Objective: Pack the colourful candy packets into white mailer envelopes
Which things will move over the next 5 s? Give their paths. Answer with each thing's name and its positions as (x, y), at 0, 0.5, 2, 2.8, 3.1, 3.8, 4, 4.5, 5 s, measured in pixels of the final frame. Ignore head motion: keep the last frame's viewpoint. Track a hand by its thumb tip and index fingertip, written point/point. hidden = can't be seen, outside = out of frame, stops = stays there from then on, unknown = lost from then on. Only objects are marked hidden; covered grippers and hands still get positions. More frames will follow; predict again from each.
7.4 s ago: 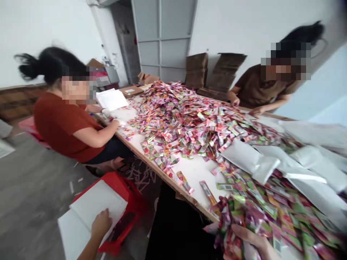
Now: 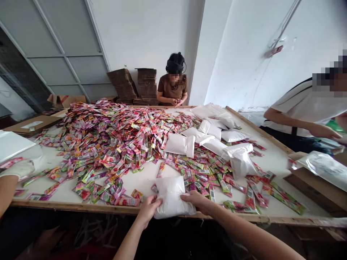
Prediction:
white mailer envelope: (172, 196) (209, 121) (213, 121) stops
bunch of colourful candy packets: hidden hidden (177, 170) (169, 164) (185, 167) (180, 168) (188, 169) (184, 179) (185, 191)
small handful of candy packets: hidden hidden hidden hidden (156, 174) (153, 171) (146, 164) (142, 156) (151, 167)
left hand: (162, 197)/(161, 196) (162, 193)/(164, 193) (174, 177)/(175, 175) (165, 168)/(162, 168) (160, 179)/(159, 173) (155, 168)/(155, 168) (150, 163)/(151, 163) (148, 154)/(149, 159) (152, 171)/(152, 168)
right hand: (180, 197)/(182, 201) (215, 135)/(228, 129) (178, 177)/(179, 172) (171, 169)/(173, 166) (185, 174)/(183, 171) (182, 173)/(181, 169) (183, 174)/(187, 175) (181, 184)/(184, 185) (185, 194)/(183, 193)

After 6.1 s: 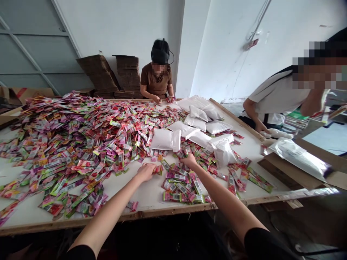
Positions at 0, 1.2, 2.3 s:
bunch of colourful candy packets: (183, 154) (192, 154) (180, 184)
small handful of candy packets: (158, 170) (160, 162) hidden
left hand: (154, 173)/(158, 170) (167, 167)/(164, 166) (173, 189)/(168, 185)
right hand: (181, 161)/(183, 160) (188, 162)/(190, 159) (192, 189)/(186, 178)

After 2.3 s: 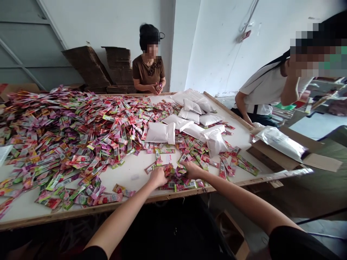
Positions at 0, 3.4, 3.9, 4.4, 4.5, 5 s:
white mailer envelope: hidden outside outside outside outside (117, 193)
bunch of colourful candy packets: (175, 172) (138, 228) (140, 217) (141, 209) (141, 207) (149, 205)
left hand: (168, 178)/(164, 174) (146, 256)/(121, 201) outside outside outside (141, 199)/(144, 195)
right hand: (186, 176)/(180, 167) (145, 256)/(147, 248) unknown

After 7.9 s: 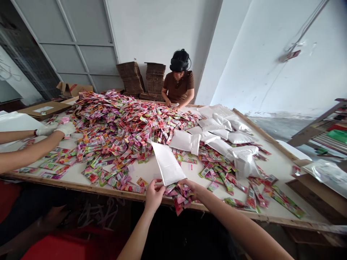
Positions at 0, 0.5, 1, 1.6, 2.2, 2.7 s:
white mailer envelope: (169, 164) (179, 167) (175, 164) (156, 173) (153, 172) (177, 170)
bunch of colourful candy packets: (181, 195) (181, 194) (182, 193) (174, 190) (174, 193) (187, 197)
left hand: (164, 186)/(164, 182) (168, 192)/(170, 190) (172, 194)/(175, 196) (169, 196)/(173, 198) (169, 198)/(172, 199) (177, 198)/(182, 197)

